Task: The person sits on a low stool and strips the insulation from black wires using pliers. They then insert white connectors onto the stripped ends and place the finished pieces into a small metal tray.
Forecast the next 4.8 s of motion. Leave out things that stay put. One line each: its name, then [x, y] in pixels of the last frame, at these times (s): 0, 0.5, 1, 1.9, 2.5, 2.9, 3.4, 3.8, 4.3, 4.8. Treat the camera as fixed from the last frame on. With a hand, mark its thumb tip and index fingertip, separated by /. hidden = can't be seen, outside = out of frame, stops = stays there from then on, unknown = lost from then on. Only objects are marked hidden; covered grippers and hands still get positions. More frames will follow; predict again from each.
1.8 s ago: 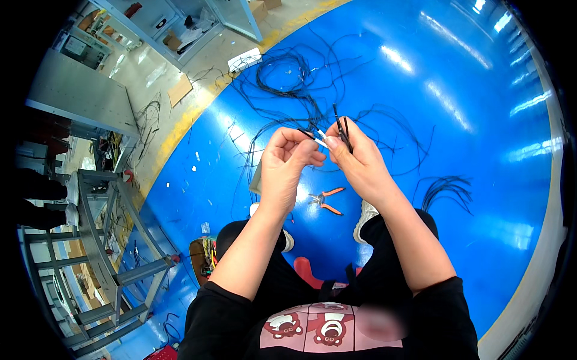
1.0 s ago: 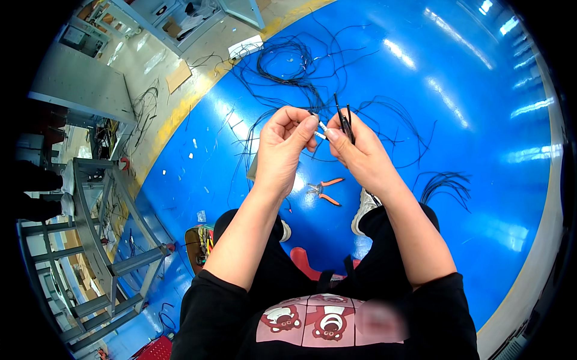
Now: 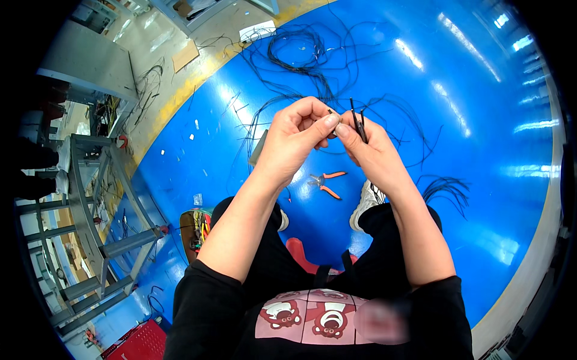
bundle of black wires: [361, 129] [361, 130] [364, 136] [392, 151] stops
left hand: [334, 114]/[333, 121] [334, 119]/[333, 123] [305, 112]/[313, 116] [278, 182]/[283, 182] [276, 178]/[280, 167] [290, 170]/[291, 167] [290, 170]/[292, 169] [288, 170]/[289, 167] [271, 168]/[264, 150] [273, 173]/[267, 152]
right hand: [338, 125]/[332, 136] [337, 129]/[336, 142] [341, 133]/[341, 141] [410, 111]/[407, 129] [411, 111]/[409, 131] [412, 109]/[412, 129] [416, 113]/[410, 124] stops

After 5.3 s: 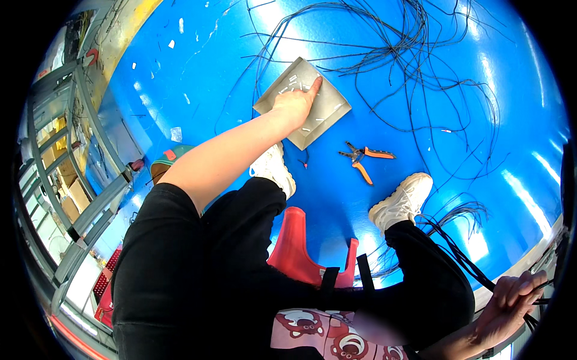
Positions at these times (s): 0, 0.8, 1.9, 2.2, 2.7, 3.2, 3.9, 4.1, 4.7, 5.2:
bundle of black wires: [487, 283] [487, 285] [487, 283] [487, 284] [488, 284] [479, 310] [502, 339] [498, 341] [499, 334] [503, 332]
small white connector sleeves: hidden hidden hidden hidden hidden [332, 100] [498, 350] [495, 358] [502, 351] [506, 346]
left hand: [295, 111]/[319, 79] [299, 127]/[335, 108] [289, 121]/[309, 90] [290, 119]/[306, 95] [299, 85]/[304, 78] [339, 102]/[331, 103] unknown
right hand: [534, 289]/[521, 290] [535, 290]/[522, 291] [535, 289]/[523, 289] [534, 292]/[522, 290] [534, 296]/[520, 296] [515, 306]/[513, 294] [495, 352]/[480, 342] [491, 355]/[478, 344] [490, 346]/[486, 334] [494, 343]/[490, 333]

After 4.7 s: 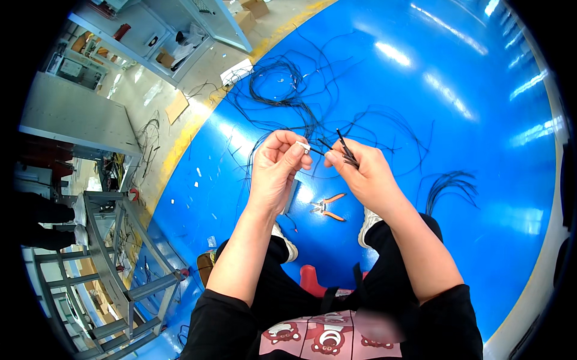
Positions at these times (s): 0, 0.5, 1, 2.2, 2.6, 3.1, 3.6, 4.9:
small white connector sleeves: [304, 147] [306, 145] [307, 147] [322, 157] [310, 150] [310, 154] [313, 153] [313, 147]
left hand: [300, 143]/[300, 142] [302, 144]/[303, 141] [301, 142]/[305, 141] [326, 159]/[326, 154] [300, 141]/[298, 136] [305, 144]/[300, 139] [306, 149]/[308, 145] [300, 135]/[302, 132]

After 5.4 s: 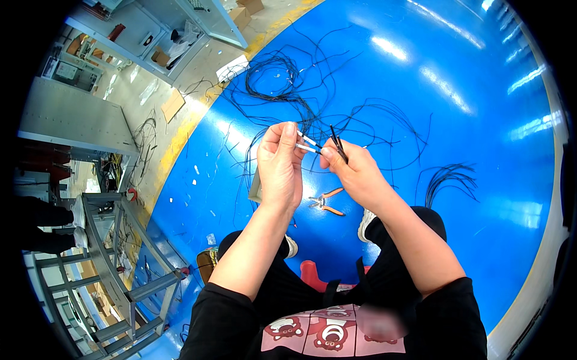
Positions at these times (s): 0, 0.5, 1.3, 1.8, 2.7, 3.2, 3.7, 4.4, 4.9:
small white connector sleeves: [307, 142] [317, 136] [325, 154] [326, 152] hidden hidden [321, 163] [319, 151] [325, 157]
left hand: [288, 125]/[293, 129] [288, 125]/[295, 128] [319, 137]/[318, 138] [290, 118]/[289, 118] [305, 127]/[304, 126] [302, 127]/[302, 127] [265, 118]/[266, 118] [257, 116]/[257, 116] [315, 157]/[318, 154]
right hand: [324, 153]/[328, 165] [330, 144]/[330, 158] [325, 139]/[323, 155] [325, 144]/[326, 162] [314, 148]/[312, 169] [316, 147]/[318, 171] [327, 139]/[314, 149] [324, 151]/[324, 166] [328, 160]/[333, 163]

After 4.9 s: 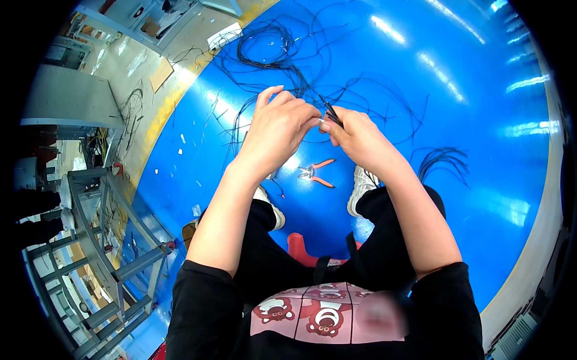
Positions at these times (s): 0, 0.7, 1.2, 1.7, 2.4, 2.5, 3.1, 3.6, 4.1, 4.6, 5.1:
bundle of black wires: [334, 116] [335, 120] [325, 119] [333, 108] [337, 109] [337, 108] [333, 108] [340, 102] [337, 103] [332, 106] [332, 104]
left hand: [311, 121]/[313, 117] [291, 127]/[289, 129] [286, 125]/[283, 128] [272, 94]/[278, 99] [280, 83]/[292, 89] [279, 83]/[292, 89] [287, 88]/[295, 93] [305, 95]/[311, 97] [274, 82]/[283, 77] [273, 78]/[282, 73] [281, 82]/[289, 72]
right hand: [324, 125]/[329, 129] [324, 131]/[332, 136] [313, 128]/[316, 134] [314, 114]/[315, 122] [314, 112]/[317, 120] [314, 112]/[317, 120] [313, 112]/[317, 120] [318, 103]/[317, 115] [312, 105]/[319, 116] stops

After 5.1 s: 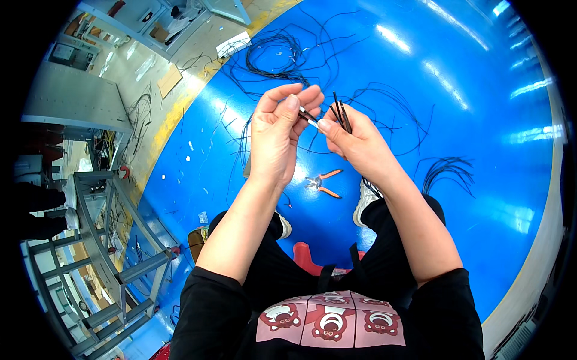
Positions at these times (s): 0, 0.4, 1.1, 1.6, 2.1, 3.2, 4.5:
bundle of black wires: [343, 118] [347, 115] [349, 115] [341, 112] [365, 116] [350, 123] [416, 114]
left hand: [294, 95]/[302, 86] [304, 100]/[310, 101] [309, 102]/[314, 102] [318, 105]/[317, 108] [294, 94]/[296, 96] [322, 109]/[319, 112] [317, 188]/[318, 183]
right hand: [321, 120]/[328, 130] [326, 117]/[326, 126] [328, 114]/[328, 134] [321, 112]/[323, 130] [340, 107]/[325, 123] [325, 120]/[327, 142] [403, 100]/[402, 119]

